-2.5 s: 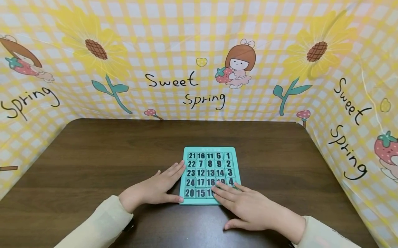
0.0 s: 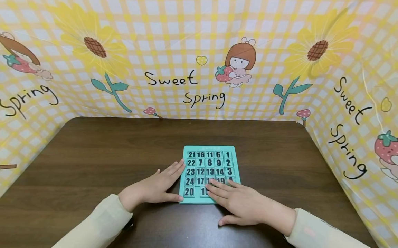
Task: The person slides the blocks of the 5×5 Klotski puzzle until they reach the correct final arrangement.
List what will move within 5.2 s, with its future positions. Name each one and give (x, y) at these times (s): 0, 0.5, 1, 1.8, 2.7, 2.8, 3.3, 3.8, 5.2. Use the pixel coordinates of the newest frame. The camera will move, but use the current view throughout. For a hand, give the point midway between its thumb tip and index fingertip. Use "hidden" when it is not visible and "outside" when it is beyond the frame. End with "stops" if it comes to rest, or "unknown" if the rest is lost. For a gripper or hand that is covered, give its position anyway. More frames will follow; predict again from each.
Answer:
number 20 tile: (189, 192) (189, 192) (189, 192) hidden (200, 192) stops
number 24 tile: (190, 181) (190, 181) (190, 181) (190, 181) (190, 181) (190, 181) (190, 181) (189, 185) (189, 192)

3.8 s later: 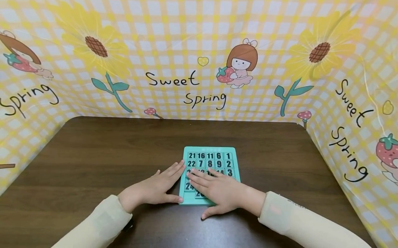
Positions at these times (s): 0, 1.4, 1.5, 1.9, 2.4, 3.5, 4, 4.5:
number 23 tile: (190, 173) hidden hidden hidden (190, 183) stops
number 22 tile: (192, 164) (192, 164) (192, 164) (192, 164) (192, 164) (191, 172) stops

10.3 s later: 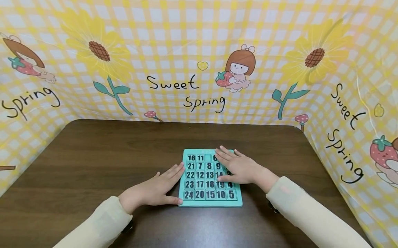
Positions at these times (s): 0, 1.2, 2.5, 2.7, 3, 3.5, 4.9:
number 2 tile: hidden (228, 166) (228, 166) (228, 166) (227, 163) (226, 158) (227, 158)

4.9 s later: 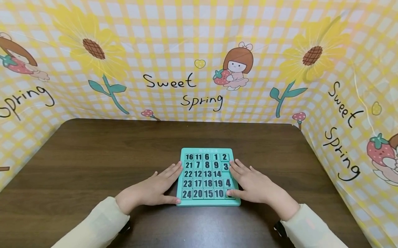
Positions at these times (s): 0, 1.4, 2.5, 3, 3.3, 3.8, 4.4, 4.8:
number 4 tile: (228, 183) hidden (227, 173) stops
number 5 tile: (229, 194) (229, 194) (229, 194) (229, 194) (229, 193) (229, 191) (228, 182) (228, 183)

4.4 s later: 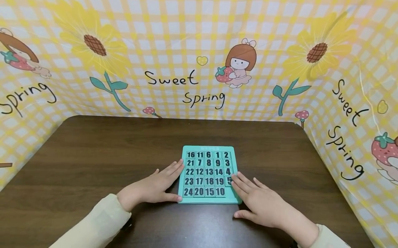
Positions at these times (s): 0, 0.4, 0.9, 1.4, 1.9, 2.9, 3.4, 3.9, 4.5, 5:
number 10 tile: (220, 192) (220, 192) (221, 192) (229, 192) hidden hidden hidden hidden hidden hidden
number 15 tile: (210, 192) (210, 192) (210, 192) (210, 192) (210, 192) (220, 192) (220, 192) hidden hidden hidden
number 20 tile: (199, 192) (199, 192) (199, 192) (199, 192) (199, 192) (199, 192) (199, 192) (199, 192) (209, 193) hidden
right hand: (223, 198) (218, 208) (219, 209) (226, 208) (219, 207) (220, 209) (216, 208) (197, 208) (207, 209) (201, 209)

